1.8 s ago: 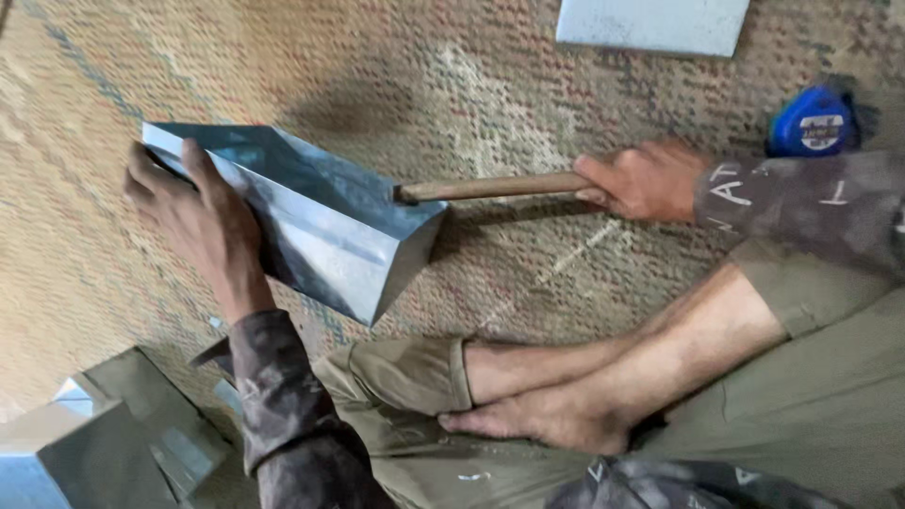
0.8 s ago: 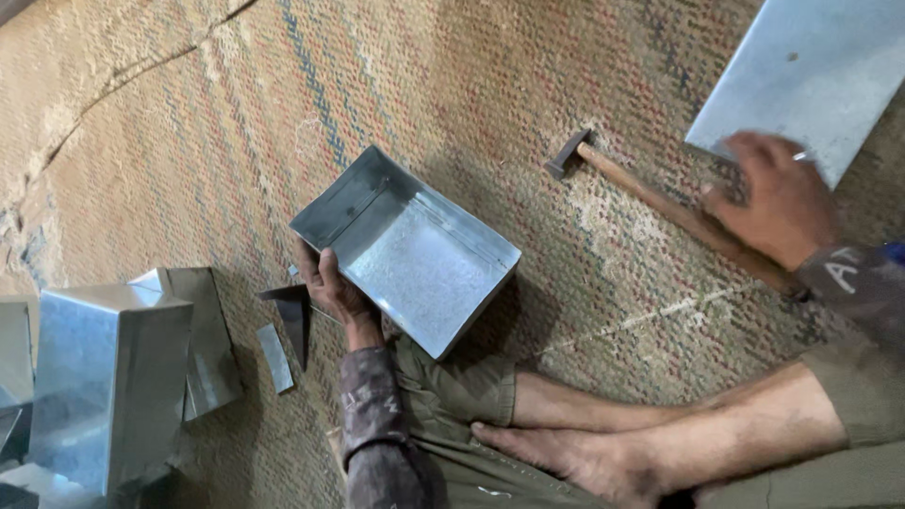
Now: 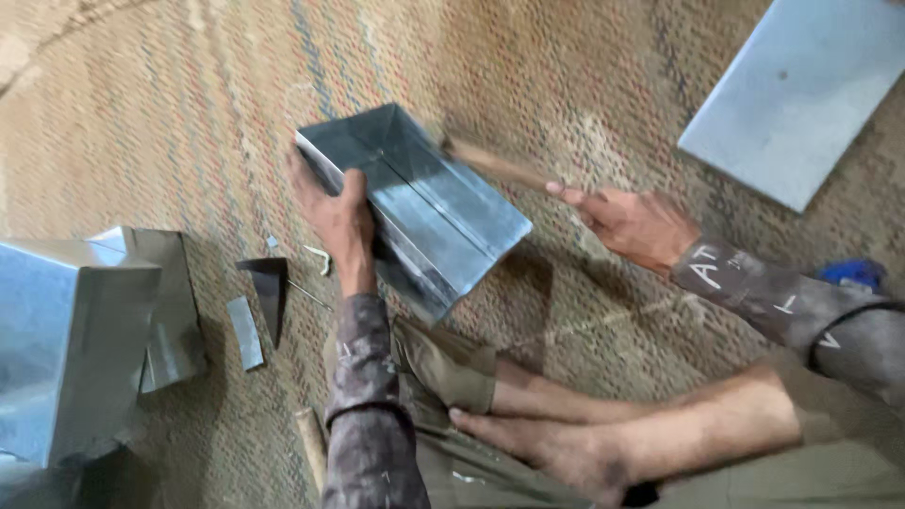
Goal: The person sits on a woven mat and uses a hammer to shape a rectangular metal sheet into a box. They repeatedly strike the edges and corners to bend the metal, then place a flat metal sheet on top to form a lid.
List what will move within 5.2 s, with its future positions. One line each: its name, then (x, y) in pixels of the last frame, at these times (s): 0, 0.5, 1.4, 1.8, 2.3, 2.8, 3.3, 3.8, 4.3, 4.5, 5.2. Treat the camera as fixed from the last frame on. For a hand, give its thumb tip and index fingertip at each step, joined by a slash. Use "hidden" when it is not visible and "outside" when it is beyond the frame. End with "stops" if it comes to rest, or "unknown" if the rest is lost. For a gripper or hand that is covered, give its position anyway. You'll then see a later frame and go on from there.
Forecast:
open rectangular metal box: (413, 208) (425, 197) (421, 217) (485, 238) (481, 236) (481, 236) (481, 236) (481, 236) hidden hidden hidden
flat metal lid: (796, 92) (796, 92) (796, 92) (796, 92) (808, 87) (833, 70) (512, 209) (479, 234) (487, 237) stops
wooden-handled hammer: (544, 184) (502, 119) (661, 249) (636, 243) stops
left hand: (357, 166)/(291, 138) (373, 152)/(302, 118) (366, 215)/(349, 165) (424, 180)/(416, 148) (645, 193)/(631, 149) (721, 118)/(680, 95) (486, 336)/(444, 303) (462, 342)/(422, 304) (451, 354)/(427, 307) (434, 346)/(432, 302) (434, 342)/(438, 314)
right hand: (581, 213)/(557, 177) (562, 177)/(537, 144) (651, 271)/(663, 244) (814, 138)/outside (785, 137)/(876, 106) (851, 97)/(865, 95) (584, 242)/(567, 227) (548, 259)/(547, 245) (551, 282)/(582, 236) (557, 300)/(583, 246) (568, 326)/(586, 264)

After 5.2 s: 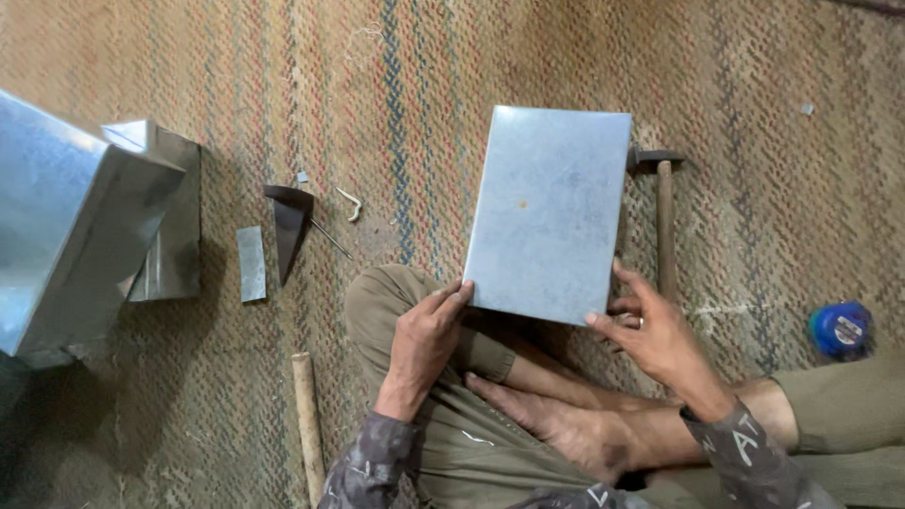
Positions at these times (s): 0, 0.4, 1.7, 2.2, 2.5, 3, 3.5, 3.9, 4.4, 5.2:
open rectangular metal box: hidden hidden hidden hidden hidden hidden (586, 199) (591, 209) (630, 237) (659, 258)
flat metal lid: (549, 215) (544, 214) (539, 213) (523, 231) (528, 236) (523, 217) (620, 205) (631, 217) (698, 238) (738, 221)
left hand: (459, 309)/(470, 281) (466, 312)/(466, 287) (553, 336)/(554, 276) (483, 106)/(493, 122) (485, 107)/(484, 121) (464, 218)/(461, 213) (617, 257)/(562, 187) (622, 278)/(546, 196) (708, 376)/(646, 290) (784, 378)/(757, 298)
right hand: (591, 317)/(614, 264) (585, 321)/(606, 271) (592, 280)/(611, 251) (612, 116)/(602, 134) (619, 107)/(611, 143) (587, 236)/(580, 225) (636, 238)/(628, 225) (644, 244)/(624, 236) (683, 299)/(635, 270) (797, 389)/(738, 292)

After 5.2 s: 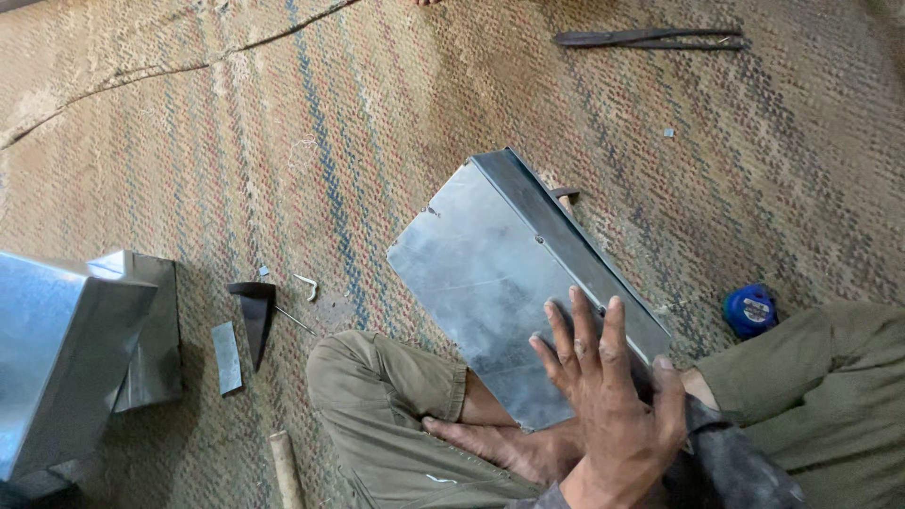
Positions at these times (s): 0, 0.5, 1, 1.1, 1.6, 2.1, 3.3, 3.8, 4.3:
open rectangular metal box: (512, 283) (529, 266) hidden hidden hidden (463, 250) hidden hidden hidden
flat metal lid: (587, 240) (599, 248) (488, 250) (483, 256) (472, 259) (428, 267) (470, 267) (464, 271) (431, 215)
left hand: (661, 361)/(611, 298) (624, 361)/(567, 296) (439, 277)/(444, 261) (437, 288)/(451, 268) (430, 291)/(423, 278) (375, 264)/(372, 263) (432, 186)/(420, 161) (419, 179)/(408, 179) (367, 254)/(365, 263)
right hand: (666, 368)/(601, 297) (605, 316)/(567, 262) (540, 270)/(551, 230) (534, 275)/(543, 233) (530, 288)/(538, 260) (477, 348)/(482, 285) (509, 302)/(519, 274) (463, 316)/(489, 305) (502, 296)/(512, 277)

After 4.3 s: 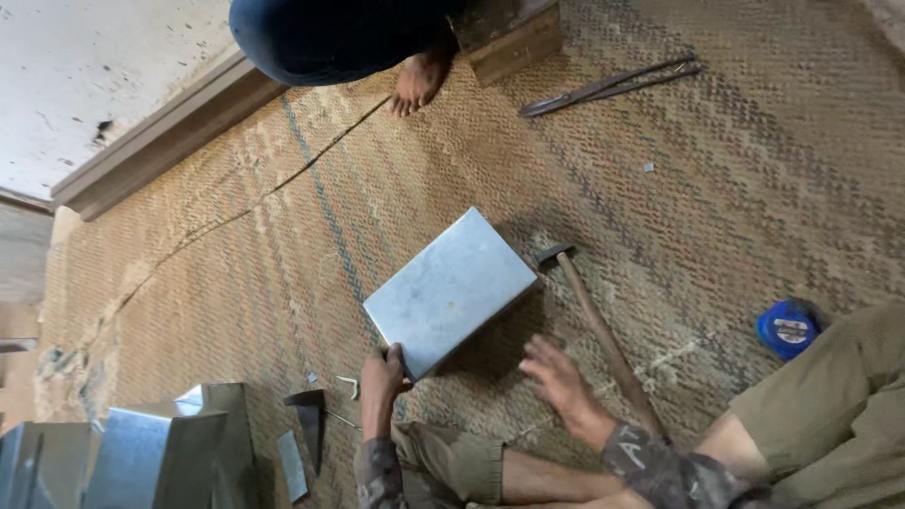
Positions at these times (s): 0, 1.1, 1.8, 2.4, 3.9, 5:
flat metal lid: (450, 293) (432, 309) (440, 308) (439, 311) (439, 326) (449, 343)
wooden-handled hammer: (608, 342) (608, 342) (608, 342) (608, 342) (597, 321) (647, 351)
left hand: (398, 343)/(399, 350) (419, 349)/(395, 337) (342, 293)/(347, 286) (436, 273)/(404, 257) (423, 236)/(402, 253) (408, 254)/(392, 266)
right hand: (527, 361)/(537, 336) (488, 310)/(483, 280) (498, 307)/(490, 279) (500, 307)/(495, 280) (658, 356)/(647, 362) (683, 485)/(681, 460)

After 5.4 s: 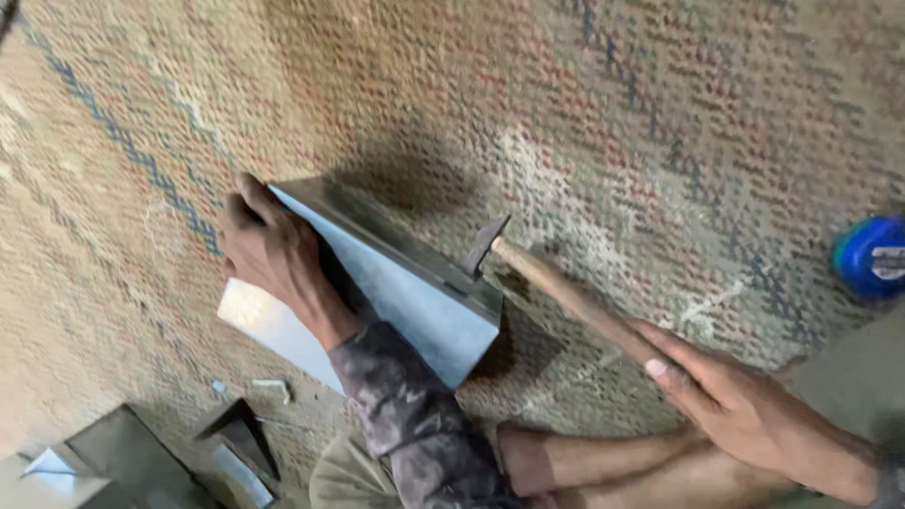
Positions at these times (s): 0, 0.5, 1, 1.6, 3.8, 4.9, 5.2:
open rectangular metal box: (371, 283) (371, 290) (374, 291) (366, 286) hidden hidden (471, 236)
flat metal lid: (393, 290) (393, 295) (393, 285) (387, 289) (410, 247) (443, 257) (427, 278)
wooden-handled hammer: (601, 318) (548, 273) (439, 214) (667, 340) (627, 260) (638, 271) (608, 268)
left hand: (250, 177)/(254, 193) (243, 188)/(250, 193) (239, 189)/(247, 201) (287, 181)/(257, 195) (307, 116)/(281, 145) (316, 156)/(336, 166) (324, 177)/(337, 190)
right hand: (648, 370)/(642, 321) (574, 300)/(569, 281) (450, 224)/(462, 211) (704, 397)/(714, 395) (627, 274)/(621, 284) (646, 286)/(639, 264) (606, 303)/(607, 243)

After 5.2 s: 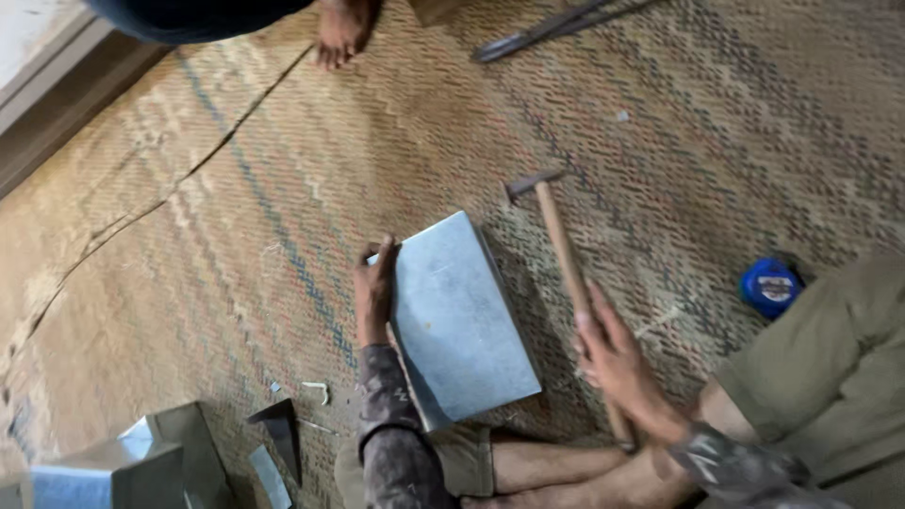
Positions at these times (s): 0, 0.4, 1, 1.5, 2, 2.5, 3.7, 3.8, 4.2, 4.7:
open rectangular metal box: (488, 290) (490, 299) (491, 306) (491, 301) (490, 297) (489, 286) hidden hidden hidden (377, 270)
flat metal lid: (452, 320) (449, 328) (447, 329) (444, 326) (449, 323) (444, 310) (451, 278) stops
wooden-handled hammer: (580, 300) (549, 296) (556, 307) (567, 321) (576, 350) (582, 348) (546, 295) stops
left hand: (390, 237)/(396, 250) (382, 242)/(385, 262) (376, 245)/(382, 246) (373, 246)/(372, 242) (372, 243)/(382, 244) (370, 280)/(375, 278) (417, 307)/(398, 289) (411, 303)/(389, 282) (416, 303)/(396, 284) (425, 313)/(387, 289)
right hand: (580, 327)/(583, 288) (560, 314)/(561, 278) (556, 322)/(553, 297) (562, 338)/(557, 312) (568, 352)/(565, 326) (575, 350)/(571, 329) (536, 308)/(531, 283) (535, 307)/(531, 283) (539, 303)/(539, 280) (550, 319)/(557, 299)

